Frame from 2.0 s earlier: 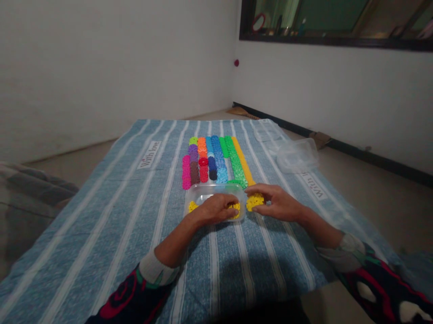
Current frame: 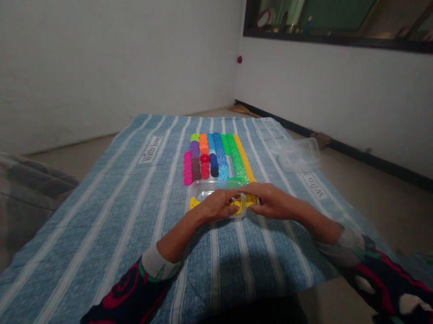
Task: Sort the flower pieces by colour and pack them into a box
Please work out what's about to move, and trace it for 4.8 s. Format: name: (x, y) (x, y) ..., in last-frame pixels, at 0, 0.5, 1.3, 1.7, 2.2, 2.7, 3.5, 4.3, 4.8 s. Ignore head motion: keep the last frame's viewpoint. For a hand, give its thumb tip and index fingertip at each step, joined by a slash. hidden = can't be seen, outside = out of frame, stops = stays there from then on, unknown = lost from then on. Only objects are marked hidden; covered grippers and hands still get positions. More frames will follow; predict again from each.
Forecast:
left hand: (236, 208)/(241, 201) (239, 209)/(242, 205) (238, 210)/(242, 207) (238, 210)/(238, 209) (238, 210)/(239, 209) (243, 208)/(240, 208) (241, 206)/(238, 209) (194, 222)/(209, 206) (197, 216)/(207, 209)

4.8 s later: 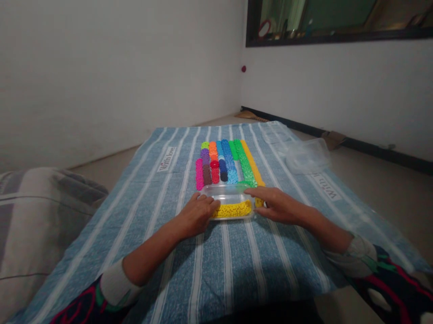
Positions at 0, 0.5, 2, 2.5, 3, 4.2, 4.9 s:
stack of yellow flower pieces: (259, 203) (261, 204) (261, 204) (266, 207) (254, 202) (211, 201) (209, 203)
left hand: (210, 217)/(219, 211) (206, 215)/(219, 209) (233, 225)/(238, 205) (210, 215)/(220, 210) (210, 220)/(220, 211) (199, 197)/(202, 194) (200, 198)/(206, 197)
right hand: (257, 208)/(240, 195) (258, 210)/(243, 195) (261, 210)/(246, 195) (264, 214)/(256, 198) (253, 208)/(244, 194) (211, 203)/(201, 194) (207, 207)/(201, 190)

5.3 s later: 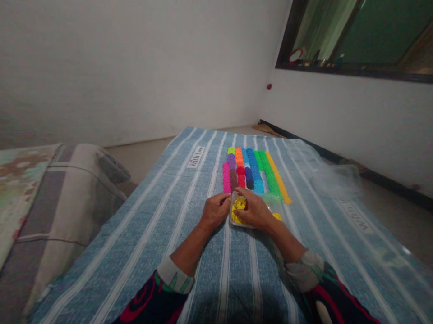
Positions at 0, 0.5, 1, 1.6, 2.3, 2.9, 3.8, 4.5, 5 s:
left hand: (231, 199)/(235, 201) (232, 199)/(235, 203) (231, 199)/(235, 204) (231, 198)/(233, 206) (230, 197)/(232, 201) (230, 196)/(231, 202) (233, 197)/(229, 207) stops
right hand: (237, 209)/(233, 190) (244, 208)/(236, 196) (239, 203)/(237, 199) (242, 204)/(235, 195) (240, 201)/(232, 194) (299, 217)/(293, 216) (285, 226)/(279, 211) (282, 228)/(276, 216) (283, 229)/(276, 217)

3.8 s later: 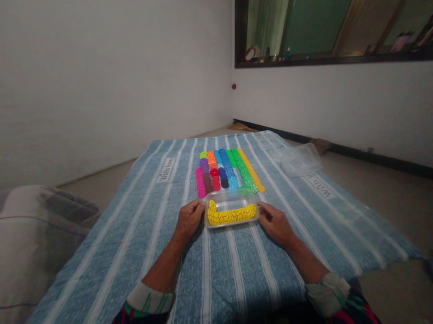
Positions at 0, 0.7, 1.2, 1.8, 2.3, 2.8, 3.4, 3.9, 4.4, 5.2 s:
right hand: (261, 216)/(255, 204) (259, 218)/(252, 209) (258, 220)/(252, 210) (258, 219)/(252, 212) (257, 218)/(251, 210) (257, 218)/(250, 211) (257, 219)/(250, 212) (258, 220)/(251, 214) stops

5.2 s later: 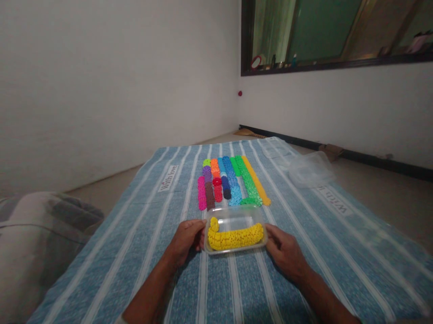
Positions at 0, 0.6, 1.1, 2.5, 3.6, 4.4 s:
clear plastic box: (235, 229) (234, 230) (233, 233) (234, 235) (236, 240) (232, 237)
left hand: (209, 220)/(205, 236) (209, 221)/(205, 238) (209, 223)/(204, 241) (209, 224)/(204, 242) (207, 230)/(202, 249) (204, 227)/(201, 245)
right hand: (266, 239)/(258, 232) (266, 239)/(257, 232) (264, 239)/(258, 239) (265, 240)/(260, 244) (267, 244)/(259, 244) (263, 244)/(255, 233)

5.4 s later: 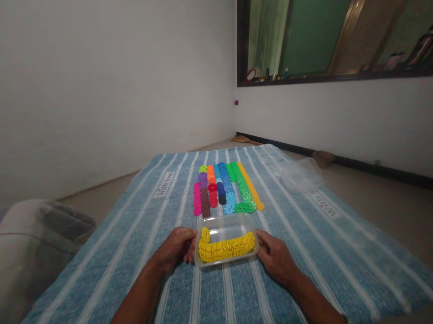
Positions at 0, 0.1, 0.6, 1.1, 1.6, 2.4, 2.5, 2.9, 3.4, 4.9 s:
left hand: (201, 231)/(195, 250) (201, 231)/(195, 250) (200, 232)/(194, 252) (200, 232)/(194, 254) (201, 233)/(194, 254) (201, 232)/(195, 253) (201, 232)/(195, 253) (201, 231)/(194, 253) (201, 232)/(193, 254) (200, 204)/(195, 213)
right hand: (257, 246)/(251, 245) (258, 246)/(251, 245) (258, 247)/(249, 243) (258, 248)/(252, 249) (257, 247)/(252, 248) (268, 238)/(260, 228) (272, 229)/(265, 217) (265, 211)/(261, 197) (259, 210)/(255, 199) (256, 205)/(253, 201)

